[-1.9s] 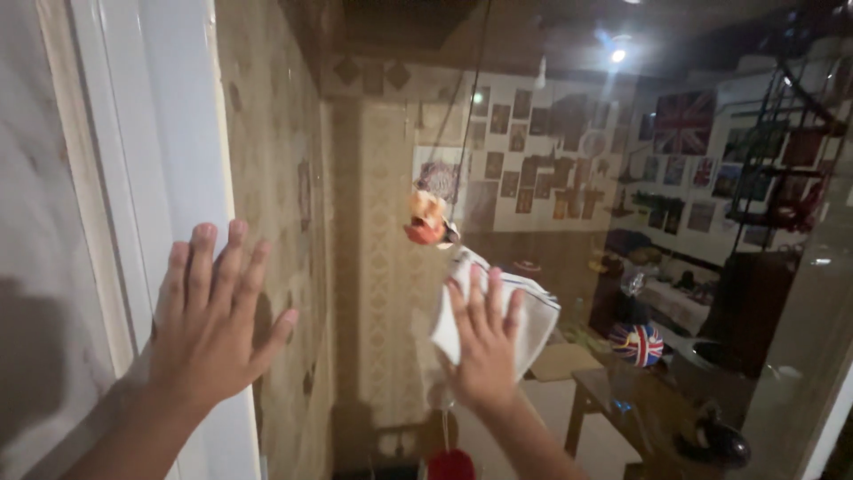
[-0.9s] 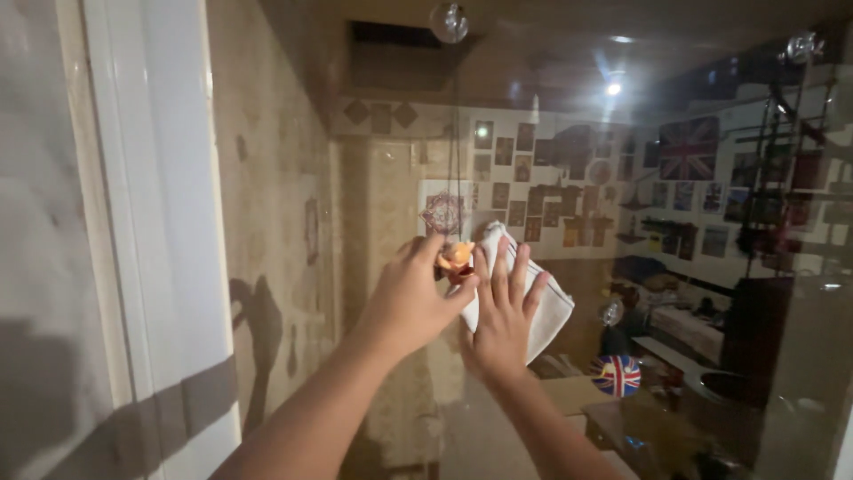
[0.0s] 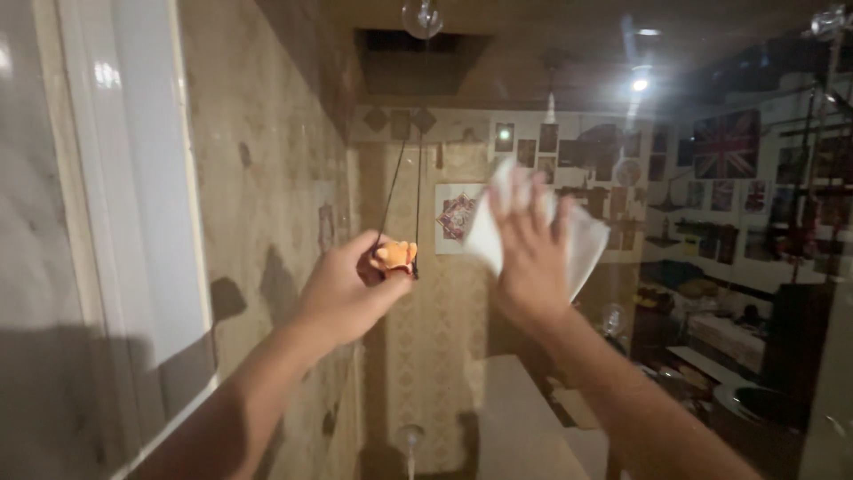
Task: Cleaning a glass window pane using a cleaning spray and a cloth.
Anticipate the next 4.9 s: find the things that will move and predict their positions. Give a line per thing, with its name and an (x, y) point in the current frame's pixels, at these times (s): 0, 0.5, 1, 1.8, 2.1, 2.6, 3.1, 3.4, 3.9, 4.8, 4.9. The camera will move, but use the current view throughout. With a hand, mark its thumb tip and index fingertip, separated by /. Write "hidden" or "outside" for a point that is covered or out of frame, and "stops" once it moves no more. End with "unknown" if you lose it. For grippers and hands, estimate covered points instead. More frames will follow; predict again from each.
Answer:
white cloth with dark stripes: (536, 233) (496, 214) (544, 222) (557, 240) (472, 347) (475, 364) (361, 383) (366, 381) (349, 344) (265, 320) (284, 197)
small orange figurine on a string: (395, 257) (361, 251) (369, 256) (403, 254) (405, 252) (406, 254) (407, 252) (415, 262) (397, 268) stops
left hand: (407, 276)/(399, 261) (364, 254)/(365, 262) (372, 260)/(376, 265) (413, 275)/(408, 262) (413, 276)/(406, 259) (416, 278)/(404, 257) (421, 275)/(408, 252) (427, 280)/(414, 252) (358, 258)/(350, 218) (168, 303)/(147, 249) (169, 302)/(145, 248)
right hand: (474, 285)/(475, 205) (450, 264)/(430, 191) (493, 258)/(503, 205) (504, 276)/(520, 206) (465, 373)/(431, 314) (422, 375)/(458, 311) (330, 427)/(306, 354) (333, 414)/(310, 358) (306, 390)/(289, 326) (223, 385)/(183, 301) (249, 246)/(204, 166)

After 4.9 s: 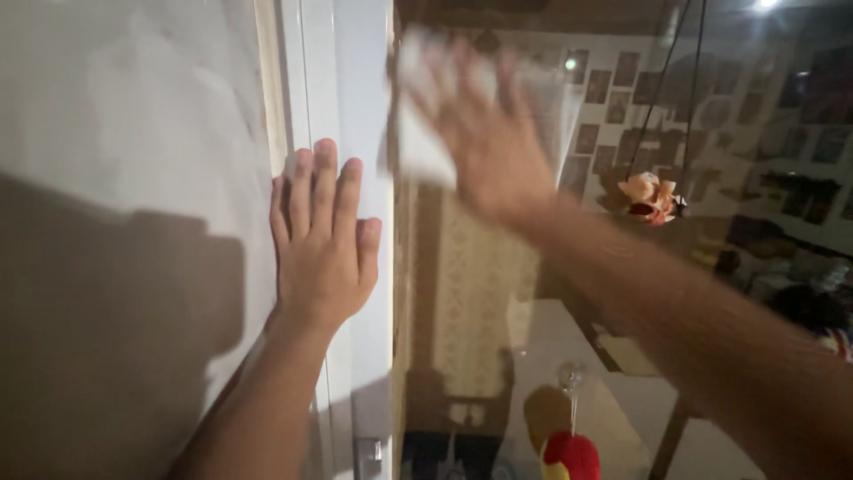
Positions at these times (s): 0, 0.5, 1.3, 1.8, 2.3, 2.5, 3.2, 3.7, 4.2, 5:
white cloth with dark stripes: (480, 113) (468, 307) (480, 189) (458, 295) (464, 342) (468, 260) (457, 335) (473, 207) (458, 361) (464, 358)
left hand: (372, 222)/(352, 163) (392, 232)/(353, 165) (391, 232)/(359, 170) (387, 230)/(352, 168) (388, 230)/(351, 167) (388, 232)/(349, 168) (392, 234)/(347, 166) (398, 230)/(350, 164) (397, 232)/(351, 163) (391, 234)/(350, 171)
right hand: (428, 169)/(406, 74) (444, 344)/(405, 288) (477, 211)/(420, 154) (450, 313)/(404, 275) (455, 360)/(415, 309) (429, 312)/(409, 226) (457, 372)/(403, 305) (429, 241)/(423, 167) (450, 380)/(401, 338) (443, 400)/(407, 328)

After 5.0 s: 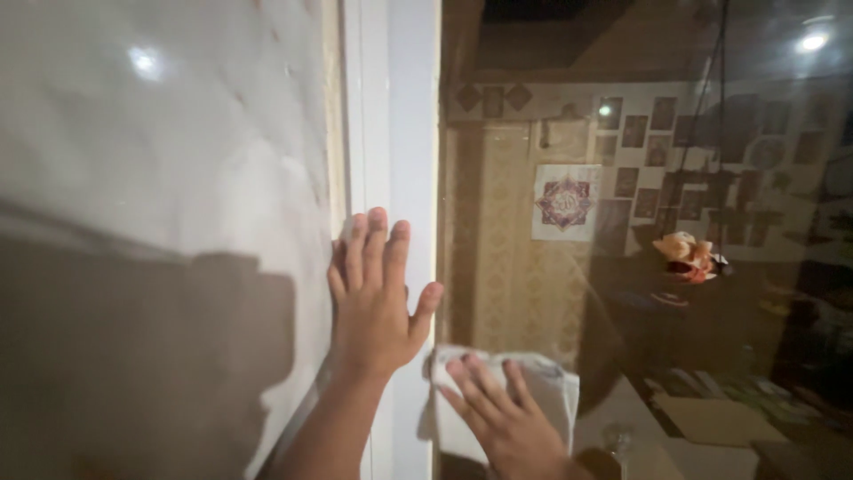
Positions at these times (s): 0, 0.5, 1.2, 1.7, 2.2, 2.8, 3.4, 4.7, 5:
white cloth with dark stripes: (504, 407) (513, 177) (435, 104) (446, 155) (438, 238) (431, 466) outside (396, 153) (396, 183)
left hand: (434, 283)/(399, 226) (427, 277)/(394, 226) (425, 215)/(390, 185) (425, 151)/(405, 94) (414, 231)/(395, 176) (427, 474)/(390, 411) outside (460, 178)/(441, 114) (454, 206)/(418, 145)
right hand: (482, 450)/(447, 373) (455, 213)/(455, 135) (384, 144)/(382, 48) (381, 190)/(382, 117) (380, 265)/(381, 209) outside/(389, 435) (444, 444)/(401, 479) (517, 170)/(540, 102) (511, 187)/(537, 114)

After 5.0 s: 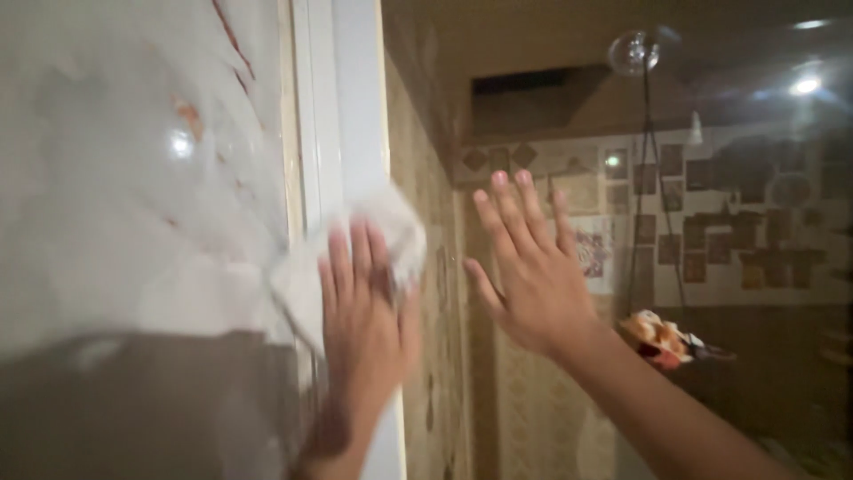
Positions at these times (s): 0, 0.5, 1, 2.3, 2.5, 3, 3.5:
white cloth with dark stripes: (349, 267) (346, 284) (342, 311) (337, 211) (319, 138) (338, 268) (340, 272)
left hand: (412, 285)/(371, 227) (401, 309)/(366, 245) (399, 334)/(368, 277) (386, 243)/(357, 182) (381, 164)/(352, 103) (395, 302)/(365, 236) (402, 302)/(373, 242)

